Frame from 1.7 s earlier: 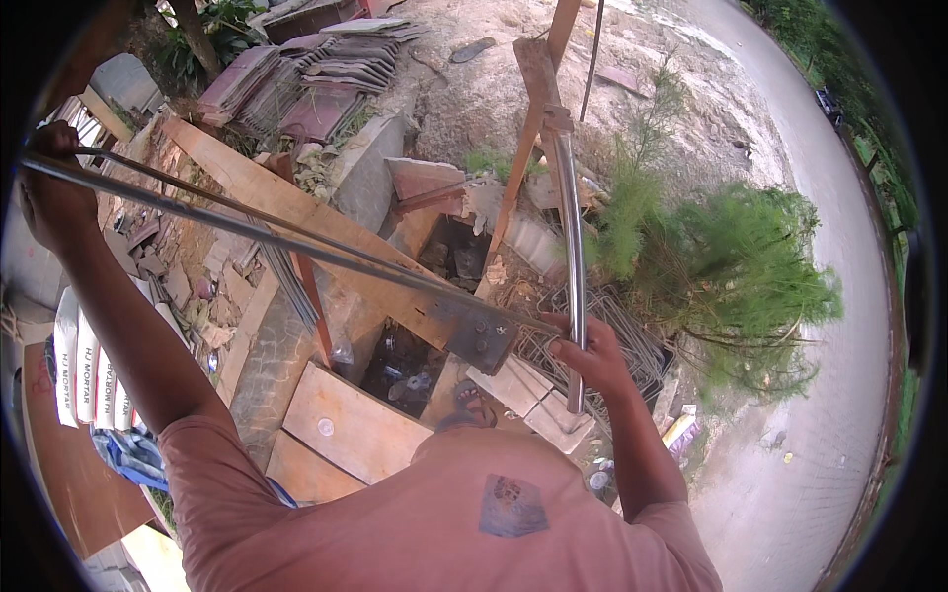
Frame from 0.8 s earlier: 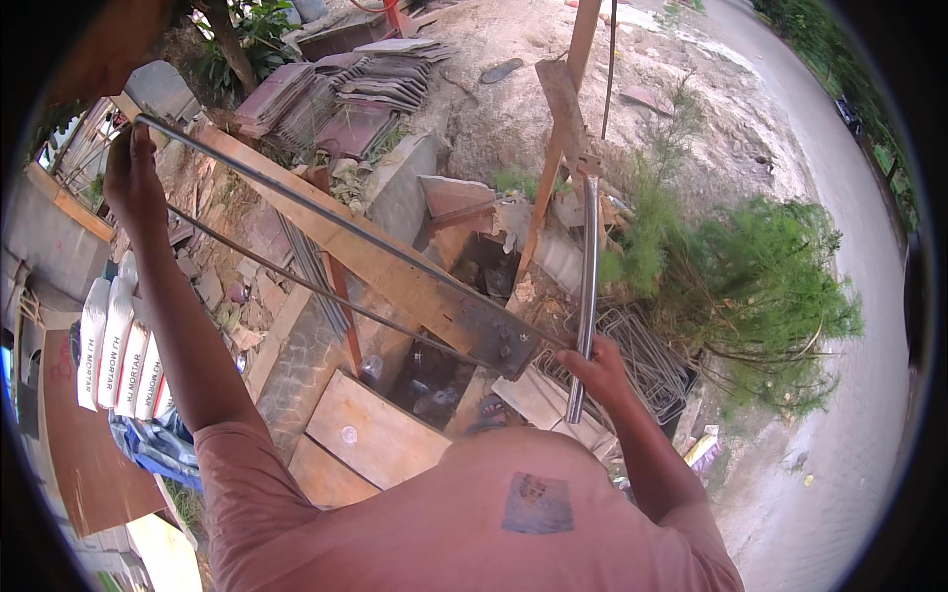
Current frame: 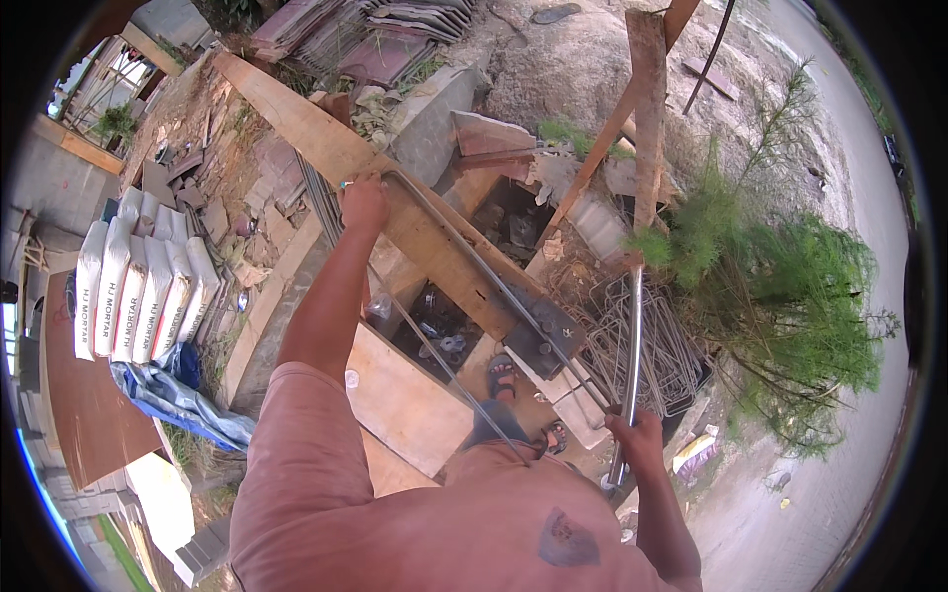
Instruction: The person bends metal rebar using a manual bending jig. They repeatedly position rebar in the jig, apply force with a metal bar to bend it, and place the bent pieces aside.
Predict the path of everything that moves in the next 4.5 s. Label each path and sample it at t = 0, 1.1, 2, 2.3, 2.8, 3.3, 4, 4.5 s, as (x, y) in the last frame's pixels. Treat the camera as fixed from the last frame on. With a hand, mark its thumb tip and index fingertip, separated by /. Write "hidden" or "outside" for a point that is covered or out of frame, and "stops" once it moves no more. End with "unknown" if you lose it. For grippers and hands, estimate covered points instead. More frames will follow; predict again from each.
chrome rebar bending lever: (635, 333) (657, 386) (658, 335) (660, 334) (659, 341) (632, 388) (605, 410) (683, 414)
bent steel rebar rod: (481, 269) (489, 270) (481, 259) (480, 257) (482, 256) (479, 230) (481, 224) (487, 243)
left hand: (384, 188)/(376, 177) (388, 170)/(360, 147) (389, 169)/(359, 145) (381, 178)/(361, 146) (380, 175)/(360, 144) (378, 172)/(364, 139) (384, 162)/(366, 133) (389, 175)/(371, 142)
right hand: (609, 420)/(610, 414) (724, 390)/(732, 394) (721, 293)/(715, 291) (719, 297)/(717, 294) (716, 300)/(720, 305) (691, 428)/(694, 429) (644, 476)/(647, 479) (622, 452)/(618, 466)

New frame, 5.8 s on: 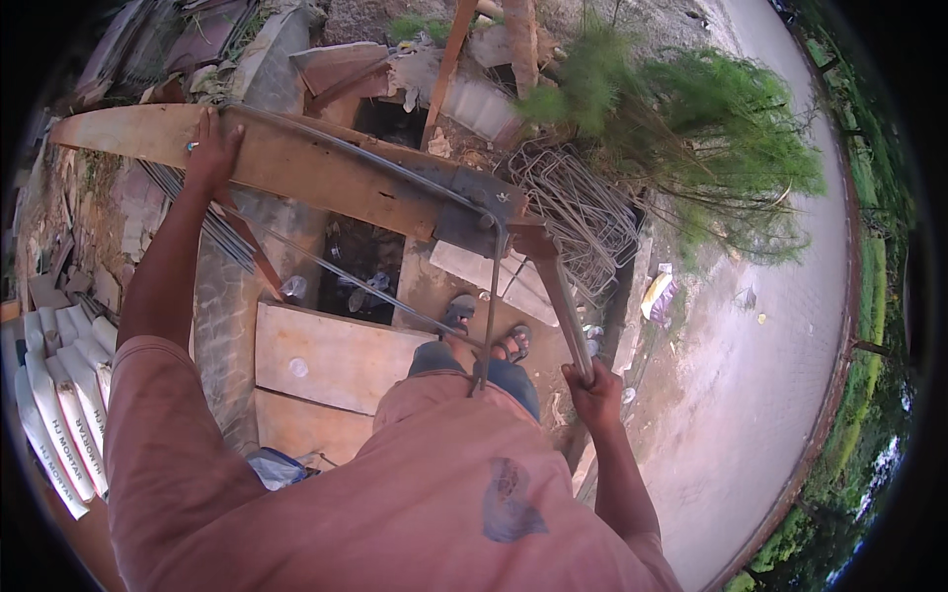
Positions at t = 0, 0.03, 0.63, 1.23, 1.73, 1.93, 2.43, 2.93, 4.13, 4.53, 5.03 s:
chrome rebar bending lever: (563, 300) (557, 308) (570, 322) (579, 287) (586, 260) (587, 269) (586, 268) (546, 318) (585, 271) (603, 258) (568, 273)
bent steel rebar rod: (370, 157) (368, 154) hidden hidden hidden (373, 143) (370, 127) (361, 130) (373, 145) (382, 152) (376, 140)
right hand: (562, 369)/(572, 365) (573, 373)/(584, 372) (643, 349)/(654, 352) (635, 338)/(645, 344) (663, 302)/(665, 304) (658, 313)/(663, 313) (662, 328)/(667, 333) (590, 413)/(599, 417) (668, 308)/(672, 318) (672, 274)/(681, 286) (591, 345)/(603, 350)

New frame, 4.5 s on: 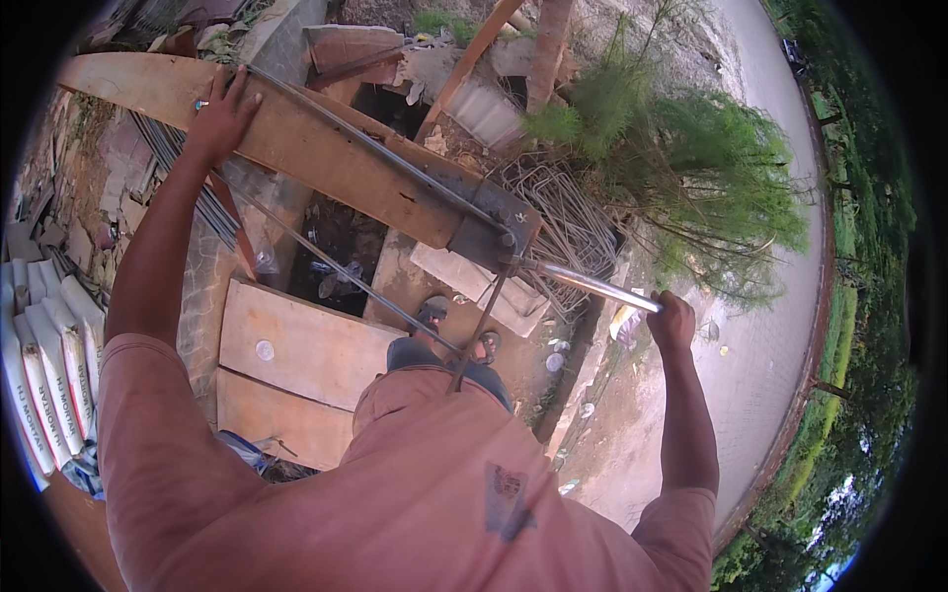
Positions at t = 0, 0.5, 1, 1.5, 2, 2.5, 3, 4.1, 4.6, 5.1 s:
chrome rebar bending lever: (588, 281) (554, 293) (433, 261) (425, 219) (608, 64) (550, 124) (530, 139) (613, 228) (596, 193) (593, 191)
bent steel rebar rod: (382, 149) (375, 136) (373, 134) (377, 137) (358, 135) (364, 139) (365, 142) (373, 161) hidden hidden
left hand: (254, 100)/(242, 67) (250, 102)/(241, 68) (252, 103)/(238, 72) (180, 119)/(173, 109) (234, 29)/(239, 31) (197, 93)/(189, 96) (218, 102)/(206, 103) (252, 106)/(220, 91) unknown
right hand: (652, 303)/(660, 315) (570, 363)/(580, 369) (484, 350)/(493, 342) (488, 340)/(494, 335) (582, 233)/(584, 241) (538, 250)/(544, 266) (529, 254)/(535, 266) (678, 216)/(684, 215) (640, 149)/(649, 144) (628, 148)/(649, 144)

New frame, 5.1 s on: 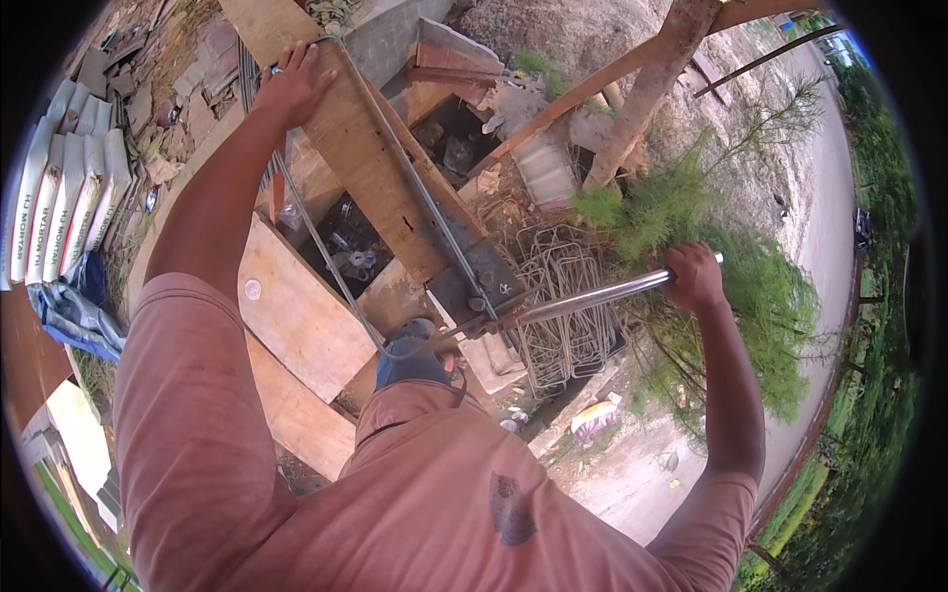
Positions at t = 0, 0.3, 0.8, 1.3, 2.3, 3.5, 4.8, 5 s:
chrome rebar bending lever: (601, 295) (601, 293) (596, 297) (579, 318) (498, 388) (576, 370) (537, 378) (518, 410)
bent steel rebar rod: hidden hidden hidden (405, 148) (408, 154) (374, 350) (349, 341) (347, 342)
right hand: (655, 267)/(676, 271) (656, 266)/(677, 270) (664, 275)/(676, 280) (647, 341)/(652, 343) (505, 468)/(523, 477) (556, 441)/(563, 447) (565, 448)/(567, 450) (562, 454)/(571, 451)

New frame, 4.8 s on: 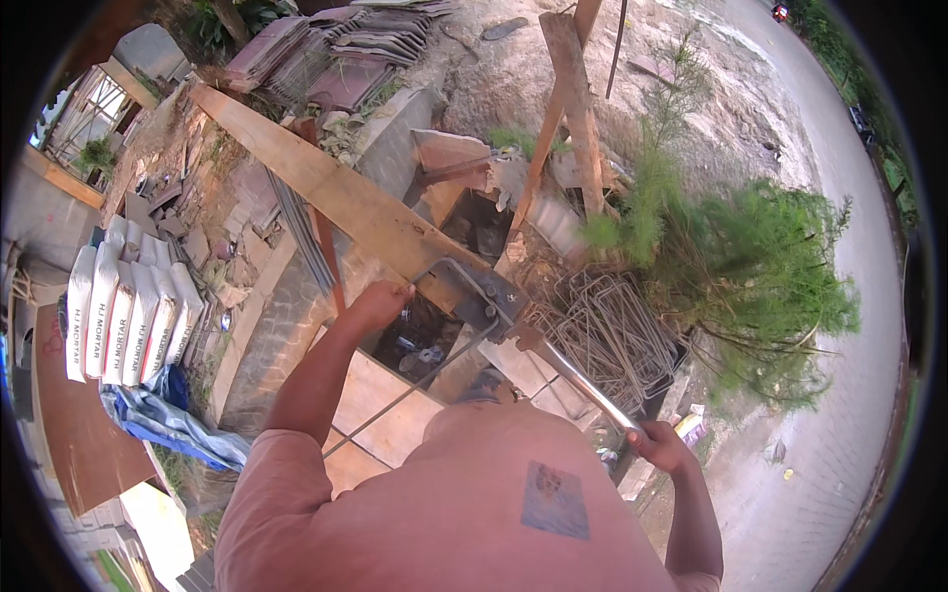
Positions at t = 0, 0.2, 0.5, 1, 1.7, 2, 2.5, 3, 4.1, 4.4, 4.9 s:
chrome rebar bending lever: (582, 382) (577, 420) (593, 364) (584, 367) (656, 311) (646, 305) (641, 330) (617, 308) (606, 278) (604, 276) (598, 281)
right hand: (625, 436)/(633, 443) (628, 447)/(640, 446) (643, 429)/(649, 439) (629, 421)/(640, 423) (633, 339)/(651, 318) (630, 337)/(642, 321) (629, 349)/(649, 332) (608, 324)/(631, 310) (599, 296)/(610, 276) (597, 295)/(607, 276) (615, 283)/(623, 266)

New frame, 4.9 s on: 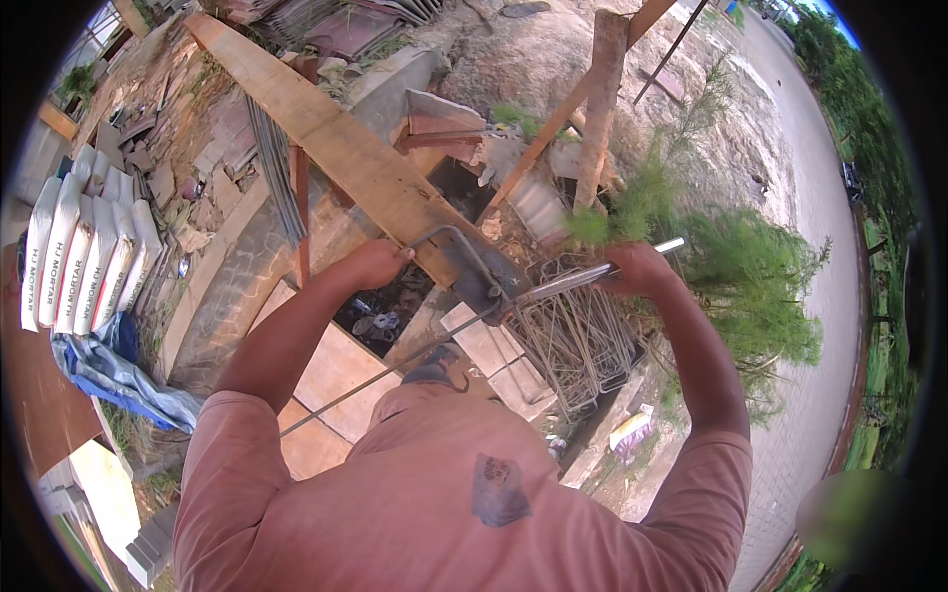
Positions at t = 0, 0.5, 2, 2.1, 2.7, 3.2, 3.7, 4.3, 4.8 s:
chrome rebar bending lever: (590, 275) (586, 257) (563, 360) (566, 350) (582, 353) (574, 355) (570, 358) (563, 352) (520, 372)
bent steel rebar rod: (385, 371) (384, 351) (383, 345) (380, 338) (381, 337) (384, 333) (382, 366) stops
left hand: (412, 251)/(397, 263) (357, 272)/(339, 270) (301, 317)/(290, 305) (311, 299)/(302, 303) (313, 294)/(302, 302) (319, 289)/(306, 300) (568, 411)/(607, 372) (581, 420)/(593, 410) (516, 442)/(533, 435)
right hand: (606, 281)/(616, 265) (638, 248)/(642, 244) (582, 411)/(601, 420) (585, 403)/(605, 409) (607, 401)/(626, 398) (590, 406)/(610, 410) (600, 414)/(621, 416) (589, 436)/(600, 437) (519, 460)/(533, 467)

